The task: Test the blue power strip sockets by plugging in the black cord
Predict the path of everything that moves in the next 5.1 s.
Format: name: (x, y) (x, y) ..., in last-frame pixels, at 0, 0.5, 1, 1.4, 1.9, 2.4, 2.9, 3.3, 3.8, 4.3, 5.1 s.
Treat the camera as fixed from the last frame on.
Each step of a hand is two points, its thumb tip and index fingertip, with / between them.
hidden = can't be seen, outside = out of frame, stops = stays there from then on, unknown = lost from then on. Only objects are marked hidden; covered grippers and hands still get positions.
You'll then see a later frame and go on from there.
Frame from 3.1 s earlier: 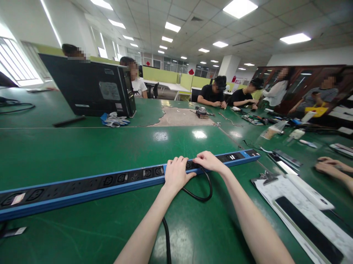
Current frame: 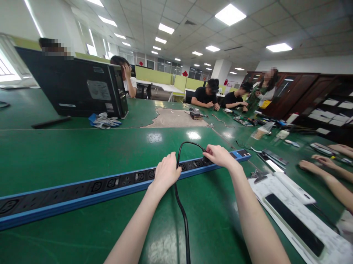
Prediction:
left hand: (179, 166)/(177, 155) (181, 168)/(177, 167) (181, 168)/(177, 166) (181, 167)/(177, 167) (182, 166)/(177, 166) (182, 166)/(177, 166) (181, 167)/(176, 167) (181, 167)/(176, 167) (178, 163)/(176, 163) (176, 158)/(176, 149) (176, 158)/(179, 156)

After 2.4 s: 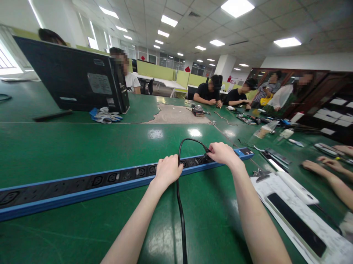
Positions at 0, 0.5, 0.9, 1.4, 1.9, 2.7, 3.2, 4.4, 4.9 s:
left hand: (183, 163)/(178, 163) (182, 163)/(178, 163) (182, 163)/(178, 164) (179, 159)/(178, 159) (178, 154)/(177, 145) (178, 155)/(181, 152) (178, 156)/(181, 153) (180, 159)/(179, 157) (181, 159)/(180, 159)

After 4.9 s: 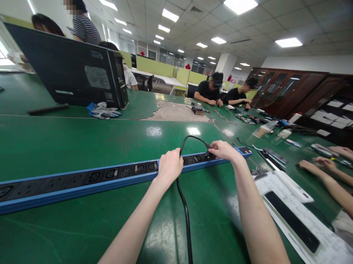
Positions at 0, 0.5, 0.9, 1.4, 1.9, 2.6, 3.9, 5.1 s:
black power cord with plug: (179, 187) (178, 187) (180, 187) (157, 218) (197, 147) (185, 197) (159, 182) (162, 183)
left hand: (181, 156)/(180, 155) (180, 156)/(179, 156) (181, 156)/(180, 149) (197, 157)/(201, 145) (200, 148)/(195, 152) (203, 153)/(198, 154) (177, 141)/(178, 145) (164, 149)/(164, 145)
right hand: (209, 150)/(210, 151) (206, 148)/(208, 150) (207, 148)/(209, 149) (205, 145)/(200, 143) (201, 147)/(196, 148) (200, 138)/(196, 145) (213, 148)/(213, 147) (203, 148)/(208, 147)

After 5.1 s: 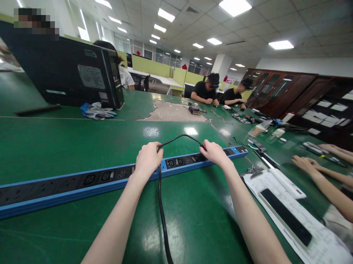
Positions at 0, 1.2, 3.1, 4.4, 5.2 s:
black power cord with plug: (160, 183) (157, 171) (157, 174) (162, 165) (167, 162)
left hand: (162, 150)/(162, 146) (192, 166)/(192, 155) (191, 167)/(190, 159) (206, 163)/(201, 152) (207, 163)/(201, 152)
right hand: (201, 147)/(205, 147) (201, 152)/(206, 155) (200, 155)/(206, 157) (198, 144)/(202, 151) (212, 135)/(215, 142)

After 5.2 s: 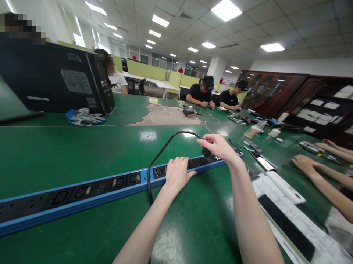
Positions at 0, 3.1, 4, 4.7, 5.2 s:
black power cord with plug: (149, 173) (231, 191) (216, 209) (210, 213) (211, 213)
right hand: (199, 141)/(204, 148) (212, 158)/(214, 157) (210, 159)/(213, 158) (208, 160)/(210, 160) (210, 160)/(214, 159)

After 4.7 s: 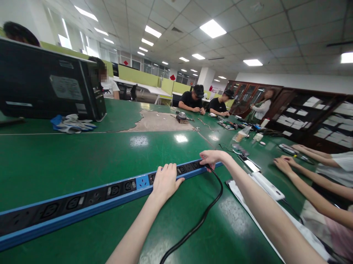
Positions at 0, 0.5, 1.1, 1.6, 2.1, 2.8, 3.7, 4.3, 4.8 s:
black power cord with plug: (205, 215) (205, 214) (208, 209) (206, 212) (210, 212) (212, 209) (210, 212) (211, 210) (210, 216)
left hand: (184, 178)/(178, 168) (185, 178)/(178, 167) (196, 174)/(190, 162) stops

